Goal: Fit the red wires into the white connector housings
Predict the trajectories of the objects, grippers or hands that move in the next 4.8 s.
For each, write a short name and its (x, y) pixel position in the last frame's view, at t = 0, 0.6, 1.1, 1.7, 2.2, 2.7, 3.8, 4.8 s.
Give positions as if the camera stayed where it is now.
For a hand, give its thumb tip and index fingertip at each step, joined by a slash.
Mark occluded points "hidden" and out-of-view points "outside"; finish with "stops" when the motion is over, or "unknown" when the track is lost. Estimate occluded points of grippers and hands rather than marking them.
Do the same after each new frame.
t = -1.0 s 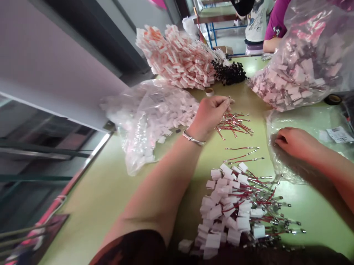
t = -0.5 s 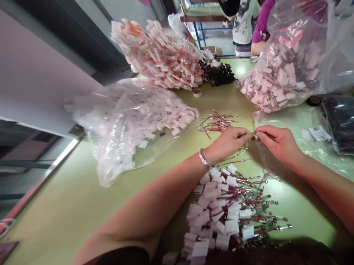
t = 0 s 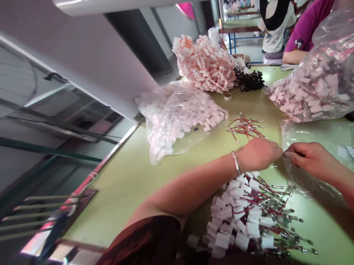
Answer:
red wire with metal ends: (278, 154) (254, 154) (254, 154) hidden hidden hidden hidden hidden
red wire with metal ends: hidden hidden hidden (276, 142) (276, 149) (260, 154) (260, 154) hidden
red wire with metal ends: hidden hidden hidden hidden hidden hidden (264, 134) (260, 153)
left hand: (274, 155)/(274, 157) (232, 140)/(234, 140) unknown
right hand: (284, 153)/(292, 163) (304, 137)/(301, 142) (296, 148)/(297, 152) (287, 142)/(283, 145) (283, 149)/(285, 158) (293, 142)/(289, 147) (294, 146)/(292, 148) (281, 149)/(280, 154)

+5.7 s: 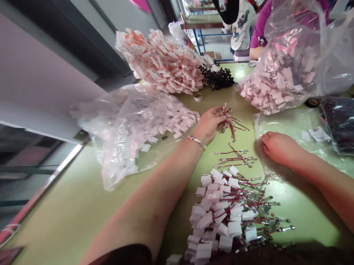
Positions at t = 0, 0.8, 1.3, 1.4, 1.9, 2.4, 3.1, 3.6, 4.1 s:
red wire with metal ends: (226, 112) (248, 132) (247, 132) (246, 133) (240, 154) hidden hidden hidden hidden
red wire with metal ends: hidden hidden hidden hidden hidden (233, 132) (246, 139) (241, 150) (233, 150)
left hand: (227, 118)/(227, 112) (253, 135)/(255, 141) (253, 135)/(252, 141) (252, 135)/(250, 141) (243, 140)/(238, 146) (238, 129)/(238, 136) (251, 141)/(247, 150) (246, 144)/(245, 145) (240, 132)/(238, 134)
right hand: (266, 144)/(266, 147) (259, 133)/(257, 135) (257, 135)/(255, 138) (257, 136)/(256, 139) (269, 131)/(270, 138) (270, 138)/(272, 141) (254, 138)/(255, 143) (249, 151)/(255, 159) (276, 123)/(277, 131)

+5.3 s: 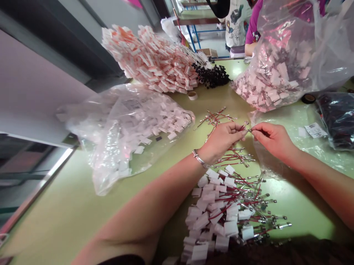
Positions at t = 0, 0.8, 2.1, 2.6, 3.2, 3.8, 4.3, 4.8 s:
red wire with metal ends: (243, 130) (233, 142) hidden hidden hidden hidden hidden hidden
red wire with metal ends: hidden (219, 106) (243, 134) (243, 137) hidden hidden hidden hidden
red wire with metal ends: hidden hidden hidden hidden (228, 128) (217, 105) (231, 119) (246, 134)
left hand: (248, 132)/(246, 134) (226, 110)/(228, 110) (250, 135)/(247, 143) (243, 138)/(244, 141) (232, 130)/(234, 130) (222, 107)/(223, 108) (235, 118)/(239, 123) (247, 134)/(249, 141)
right hand: (252, 133)/(250, 136) (250, 142)/(249, 146) (252, 132)/(252, 132) (249, 136)/(252, 139) (264, 129)/(263, 134) (275, 142)/(278, 145) (260, 128)/(258, 129) (255, 134)/(250, 134)

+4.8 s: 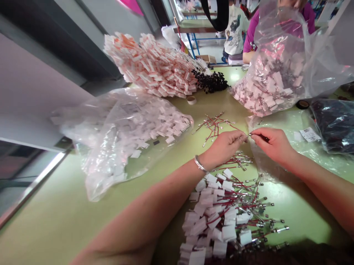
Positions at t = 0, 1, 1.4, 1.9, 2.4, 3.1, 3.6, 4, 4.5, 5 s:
red wire with metal ends: hidden (237, 133) (226, 118) (237, 133) (242, 136) hidden hidden hidden hidden hidden
bunch of red wires: (235, 160) (235, 160) (235, 160) (235, 160) (235, 160) (235, 160) (221, 160) (214, 151) (211, 156) (211, 156)
left hand: (244, 138)/(246, 145) (237, 136)/(238, 136) (229, 117)/(229, 118) (242, 133)/(243, 139) (244, 137)/(245, 144) (232, 142)/(229, 149) (216, 135)/(221, 128) (216, 119)/(215, 109) (210, 119)/(217, 113) (184, 128)/(189, 129)
right hand: (252, 138)/(247, 138) (263, 124)/(263, 132) (276, 148)/(275, 148) (263, 129)/(260, 129) (253, 137)/(251, 139) (257, 133)/(253, 131) (236, 161)/(224, 153) (236, 152)/(233, 151) (233, 160)/(234, 160) (239, 152)/(239, 154)

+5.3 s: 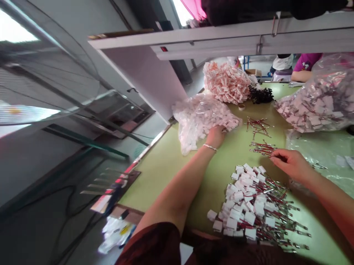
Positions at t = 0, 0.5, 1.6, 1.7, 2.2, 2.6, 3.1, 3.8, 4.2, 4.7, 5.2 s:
white connector housing: (224, 130) (247, 142) (259, 161) (259, 162) (262, 169) (261, 168) (261, 168) (261, 168) (261, 168) (261, 168) hidden
red wire with metal ends: (269, 154) (263, 153) (264, 164) (264, 164) (270, 178) (270, 178) (270, 178) hidden hidden hidden hidden
white connector housing: hidden hidden hidden hidden hidden hidden (232, 135) (249, 146) (254, 152) (257, 156) (254, 168)
red wire with metal ends: hidden hidden hidden hidden hidden hidden (266, 152) (263, 153) (264, 153) (262, 158) (262, 176)
left hand: (225, 133)/(227, 132) (246, 140)/(247, 137) (259, 161)/(261, 159) (259, 161)/(260, 160) (253, 169)/(256, 171) (226, 127)/(226, 127) (232, 136)/(230, 134) (250, 143)/(250, 146) (256, 150)/(260, 149) (259, 156)/(258, 154) (245, 140)/(245, 141)
right hand: (271, 159)/(271, 163) (269, 155)/(266, 159) (260, 163)/(266, 170) (260, 165)/(266, 173) (264, 152)/(263, 154) (263, 148)/(262, 150) (267, 153)/(268, 156) (266, 153)/(262, 157) (266, 153)/(263, 157) (266, 156)/(266, 162) (259, 168)/(260, 173)

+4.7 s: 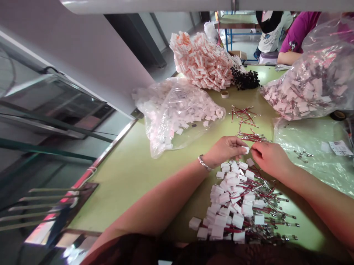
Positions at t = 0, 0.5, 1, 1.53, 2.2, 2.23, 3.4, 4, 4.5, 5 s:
white connector housing: (246, 149) (242, 162) (252, 159) (252, 159) (252, 159) (252, 159) (252, 159) hidden hidden hidden
red wire with metal ends: (251, 151) (252, 170) (260, 170) (260, 170) hidden hidden hidden hidden hidden hidden
white connector housing: hidden hidden hidden hidden (233, 130) (233, 130) (240, 140) (243, 150) (252, 161) (239, 157)
red wire with metal ends: hidden hidden hidden hidden hidden hidden (249, 142) (248, 152) (261, 171) (249, 166)
handful of white connector housings: hidden hidden (214, 114) (216, 124) (209, 123) stops
left hand: (248, 150)/(246, 148) (231, 133)/(231, 134) (220, 109)/(218, 109) (221, 125)/(218, 127) (233, 132)/(231, 130) (233, 132)/(231, 130) (239, 140)/(242, 139) (242, 151)/(245, 150) (248, 166)/(254, 171) (217, 124)/(219, 126)
right hand: (255, 150)/(255, 155) (248, 163)/(249, 169) (260, 142)/(258, 146) (254, 141)/(254, 143) (250, 142)/(249, 142) (250, 142)/(250, 142) (251, 142)/(249, 146) (250, 151)/(250, 156) (267, 136)/(268, 145) (248, 141)/(249, 143)

